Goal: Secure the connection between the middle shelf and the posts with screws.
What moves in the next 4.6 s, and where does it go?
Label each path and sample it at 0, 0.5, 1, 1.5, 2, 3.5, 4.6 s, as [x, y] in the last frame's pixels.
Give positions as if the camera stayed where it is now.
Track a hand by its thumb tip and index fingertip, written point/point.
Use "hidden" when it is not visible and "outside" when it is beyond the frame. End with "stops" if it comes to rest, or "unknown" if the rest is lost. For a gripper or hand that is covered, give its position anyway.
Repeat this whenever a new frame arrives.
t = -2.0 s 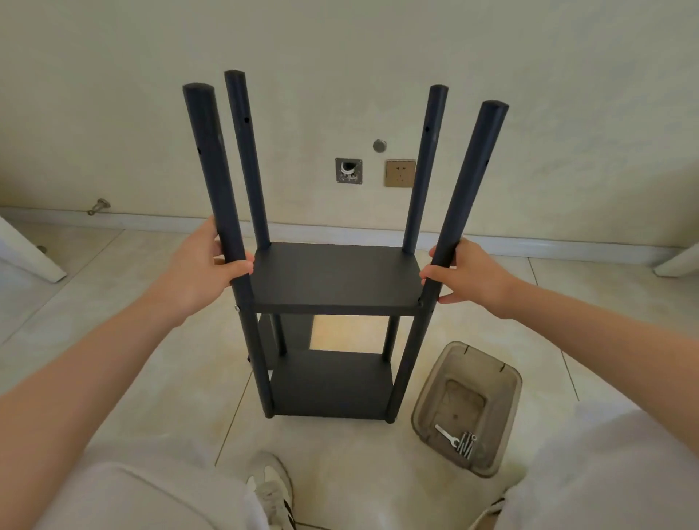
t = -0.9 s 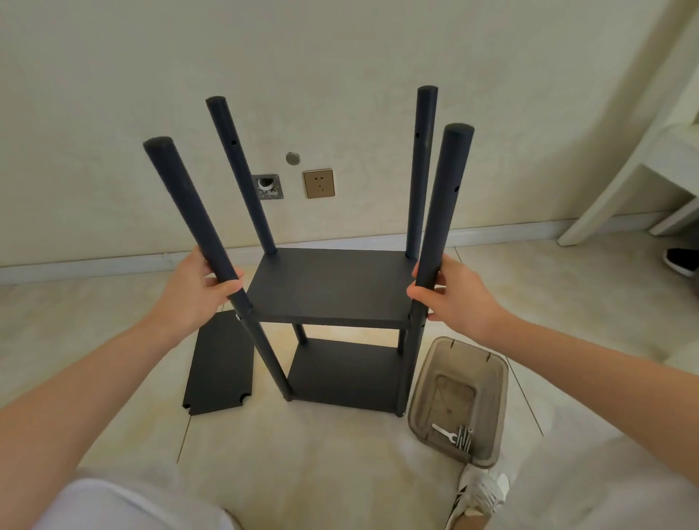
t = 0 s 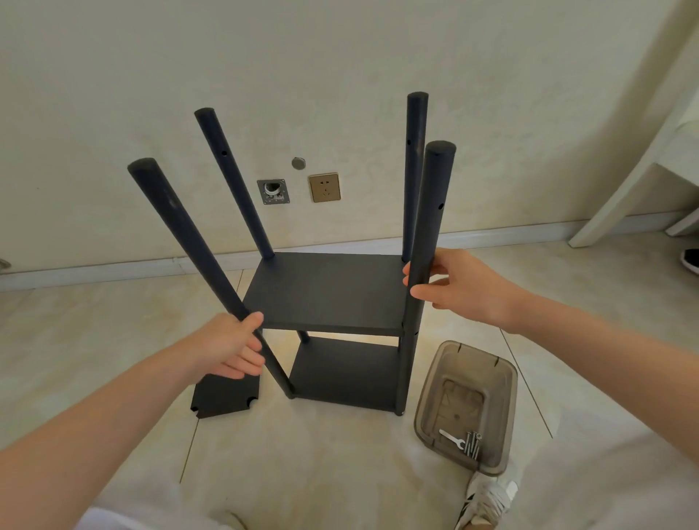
silver screw: hidden hidden hidden hidden hidden [438, 343] [424, 347]
left hand: [260, 317]/[260, 352] [404, 323]/[402, 334] [393, 325]/[399, 343] [394, 328]/[398, 345] [393, 326]/[398, 346] [397, 330]/[402, 342] [393, 325]/[402, 342]
right hand: [411, 283]/[405, 275] [411, 283]/[405, 270] [416, 290]/[409, 280] [464, 404]/[469, 410] [464, 430]/[465, 426] [440, 349]/[446, 347] [421, 353]/[429, 351]

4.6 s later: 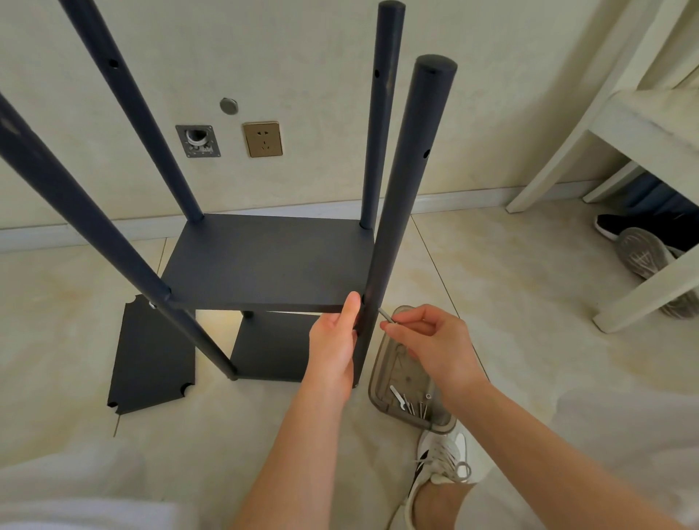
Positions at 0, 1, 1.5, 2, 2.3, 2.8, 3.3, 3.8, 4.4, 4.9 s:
silver screw: [387, 317] [377, 312] [379, 312] [379, 308] [380, 307] [381, 305] stops
left hand: [351, 294]/[361, 313] [352, 297]/[360, 312] [354, 298]/[360, 312] [351, 294]/[359, 311] [364, 302]/[369, 304] [362, 304]/[369, 300] stops
right hand: [384, 324]/[392, 322] [374, 313]/[382, 309] [378, 318]/[382, 316] [376, 311]/[380, 309] [377, 310]/[382, 309] [379, 309]/[382, 307] [377, 310]/[385, 309] stops

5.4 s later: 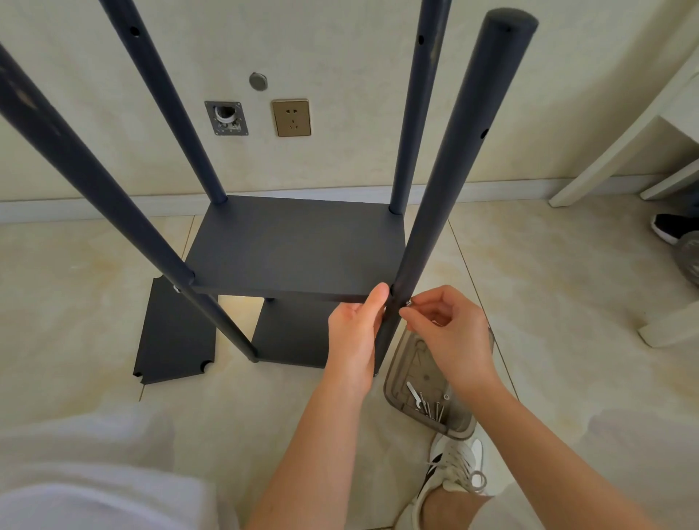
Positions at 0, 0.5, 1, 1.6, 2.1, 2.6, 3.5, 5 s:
black metal shelf rack: [300, 247] [301, 247] [302, 245] [300, 242] [295, 245] [309, 247] [317, 248] [307, 246]
silver screw: [408, 303] [398, 303] [387, 304] hidden hidden hidden hidden hidden
left hand: [384, 286]/[387, 308] [381, 288]/[385, 300] [413, 312]/[390, 284] [408, 296]/[389, 280] [411, 298]/[378, 272] [402, 297]/[374, 275] [403, 296]/[379, 274] [402, 299]/[380, 281]
right hand: [403, 307]/[412, 304] [401, 304]/[415, 255] [404, 301]/[390, 263] [396, 257]/[386, 279] [400, 268]/[388, 280] [423, 387]/[420, 390] [425, 405]/[417, 397] [413, 366]/[409, 368]

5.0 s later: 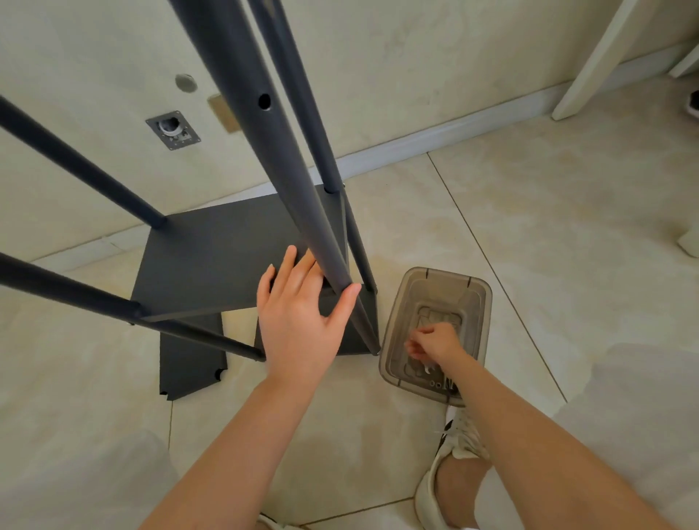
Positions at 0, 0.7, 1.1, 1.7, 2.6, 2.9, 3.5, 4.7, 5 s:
black metal shelf rack: [232, 254] [207, 254] [123, 251] [30, 263] [121, 338] [123, 346] [112, 369] [132, 374] [130, 375]
left hand: [349, 284]/[326, 268] [330, 270]/[317, 257] [219, 231]/[204, 228] [59, 256]/[45, 254] [123, 357]/[132, 351] [124, 363]/[131, 363] [122, 402]/[83, 421] [142, 427]/[132, 367] [142, 429]/[133, 368]
right hand: [412, 337]/[409, 340] [357, 265]/[346, 275] [279, 237]/[281, 251] [145, 232]/[150, 236] [156, 292]/[167, 289] [156, 300]/[167, 298] [164, 340]/[170, 339] [147, 401]/[141, 408] [144, 406]/[140, 410]

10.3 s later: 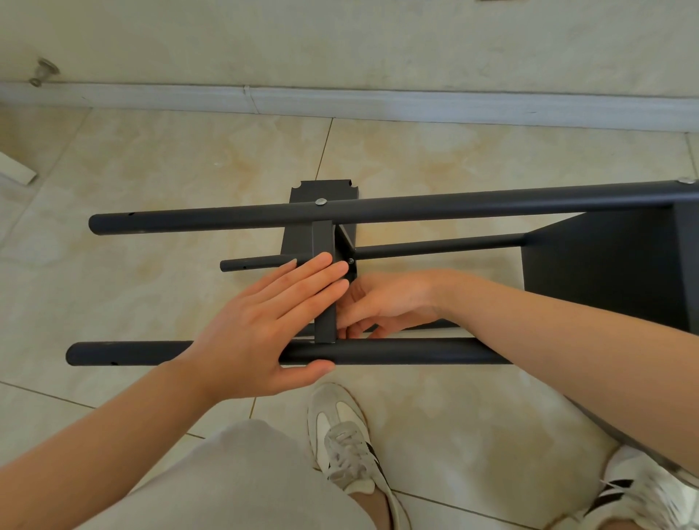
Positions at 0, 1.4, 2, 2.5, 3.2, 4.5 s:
black metal shelf rack: [330, 279] [327, 285] [327, 277] [340, 266] [359, 123] [518, 115]
silver screw: hidden [326, 354] [327, 340] [342, 278] [425, 113] hidden
left hand: [337, 351]/[342, 275] [266, 322]/[274, 327] [223, 325]/[227, 322] [229, 269]/[233, 265] outside [476, 216]/[543, 103]
right hand: [330, 326]/[322, 338] [339, 349]/[351, 332] [368, 338]/[350, 335] [390, 275]/[370, 286] [456, 150]/[435, 125] outside

